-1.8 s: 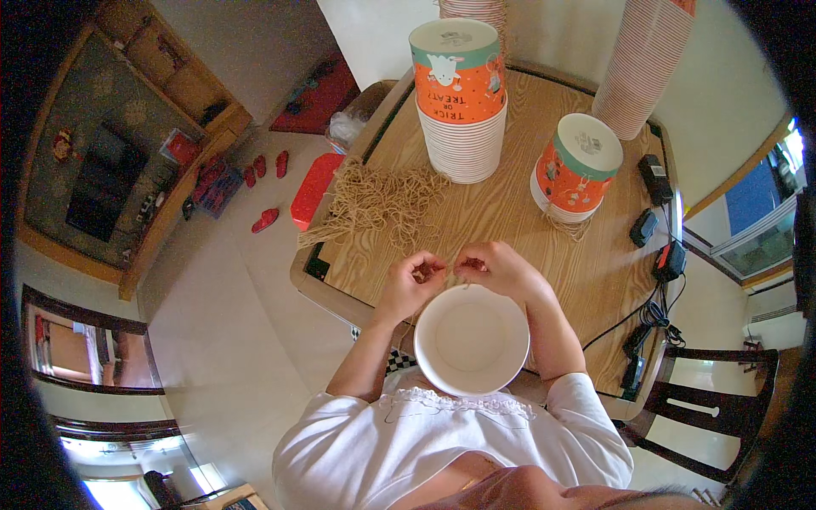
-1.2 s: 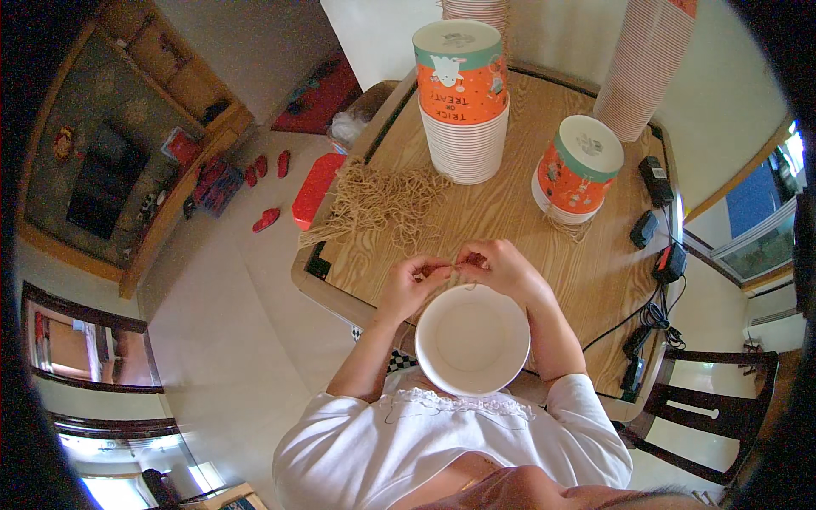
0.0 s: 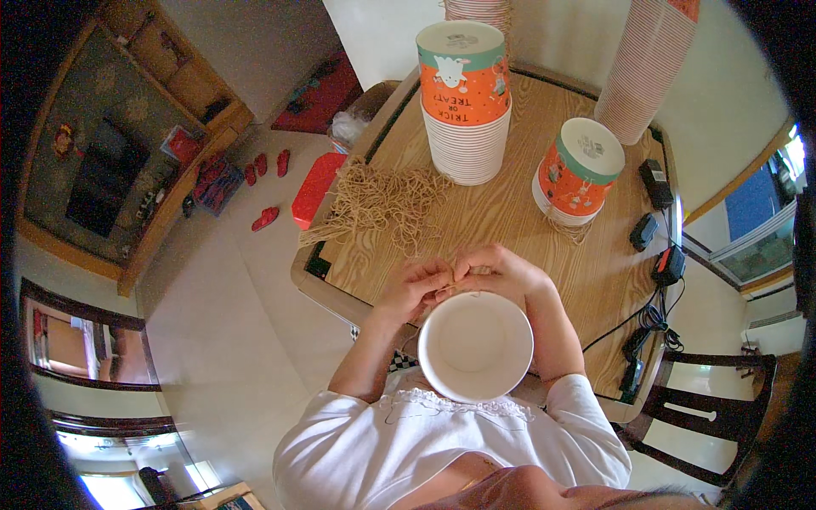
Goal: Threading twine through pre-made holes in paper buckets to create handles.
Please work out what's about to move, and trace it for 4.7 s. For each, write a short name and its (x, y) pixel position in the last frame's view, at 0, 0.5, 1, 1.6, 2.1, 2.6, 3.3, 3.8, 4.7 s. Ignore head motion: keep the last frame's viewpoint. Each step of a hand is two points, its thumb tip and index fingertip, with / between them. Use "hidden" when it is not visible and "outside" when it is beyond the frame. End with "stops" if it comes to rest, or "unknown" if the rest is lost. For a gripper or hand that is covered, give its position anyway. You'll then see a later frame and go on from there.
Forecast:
orange paper bucket with white interior: (476, 346) (478, 350) (482, 340) (484, 340) (489, 342) (506, 339) (490, 356) (480, 355) (465, 354)
piece of brown twine: (453, 284) (454, 286) (456, 277) (450, 274) (459, 258) (481, 260) (488, 292) (484, 282) (462, 269)
left hand: (445, 276)/(448, 277) (445, 280)/(449, 282) (447, 271)/(446, 276) (444, 261)/(443, 267) (435, 254)/(437, 252) (470, 248)/(472, 243) (477, 304)/(488, 289) (471, 282)/(478, 281) (454, 265)/(452, 260)
right hand: (460, 288)/(461, 282) (462, 290)/(459, 285) (459, 277)/(458, 273) (458, 276)/(454, 271) (477, 265)/(477, 259) (486, 256)/(483, 249) (484, 273)/(485, 268) (479, 262)/(479, 259) (470, 265)/(468, 255)

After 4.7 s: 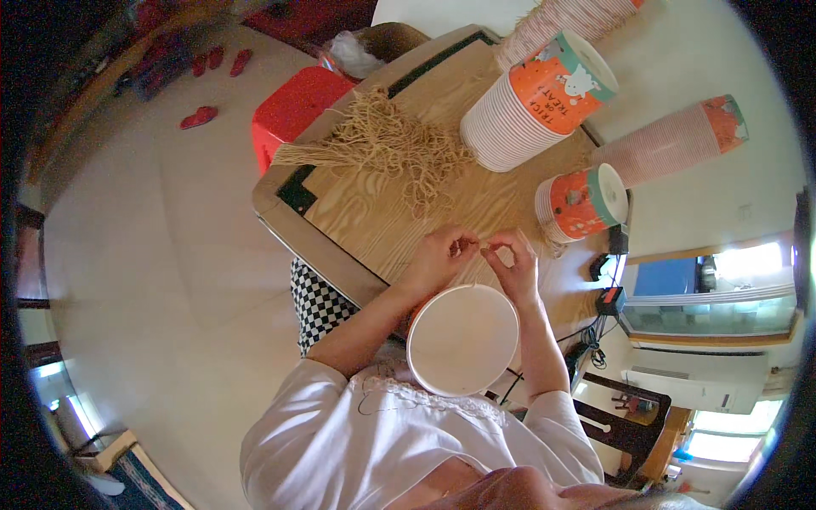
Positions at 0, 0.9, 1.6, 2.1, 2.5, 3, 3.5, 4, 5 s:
orange paper bucket with white interior: (463, 339) (463, 338) (463, 340) (463, 339) (461, 341) (462, 338) (463, 333) (459, 339) (483, 285)
piece of brown twine: (479, 252) (472, 258) (472, 259) (469, 259) (459, 267) (467, 271) (467, 268) (462, 271) (529, 259)
left hand: (474, 247)/(471, 240) (464, 252)/(465, 245) (464, 254)/(463, 249) (462, 252)/(461, 248) (449, 247)/(447, 246) (460, 276)/(465, 264) (460, 268)/(461, 263) (456, 269)/(458, 264) (407, 255)/(405, 252)
right hand: (485, 251)/(489, 241) (474, 255)/(473, 244) (473, 259)/(473, 250) (471, 261)/(471, 251) (470, 284)/(472, 275) (472, 277)/(471, 269) (470, 274)/(470, 264) (472, 284)/(470, 276) (534, 263)/(534, 256)

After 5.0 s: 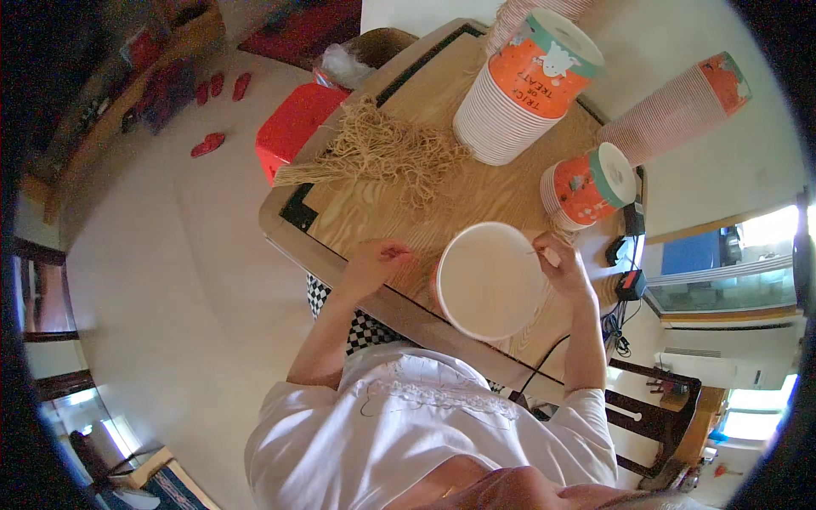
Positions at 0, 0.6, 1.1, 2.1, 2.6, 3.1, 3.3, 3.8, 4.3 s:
orange paper bucket with white interior: (490, 282) (471, 270) (452, 302) (485, 296) (482, 295) (510, 325) (482, 320) (477, 283) (469, 286)
piece of brown twine: (534, 251) (516, 316) (537, 285) (521, 285) (535, 285) (533, 292) (507, 280) (516, 281) (487, 275)
left hand: (410, 260)/(409, 256) (427, 246)/(428, 223) (475, 257)/(494, 255) (370, 299)/(370, 295) (389, 308)/(393, 301) (493, 294)/(508, 254) (458, 267)/(473, 248) (523, 302)/(548, 255) (435, 271)/(442, 260)
right hand: (540, 255)/(538, 248) (520, 327)/(519, 321) (584, 325)/(581, 313) (588, 277)/(594, 270) (576, 283)/(583, 279) (536, 298)/(544, 290) (541, 294)/(547, 288) (524, 286)/(531, 277) (535, 290)/(540, 285)

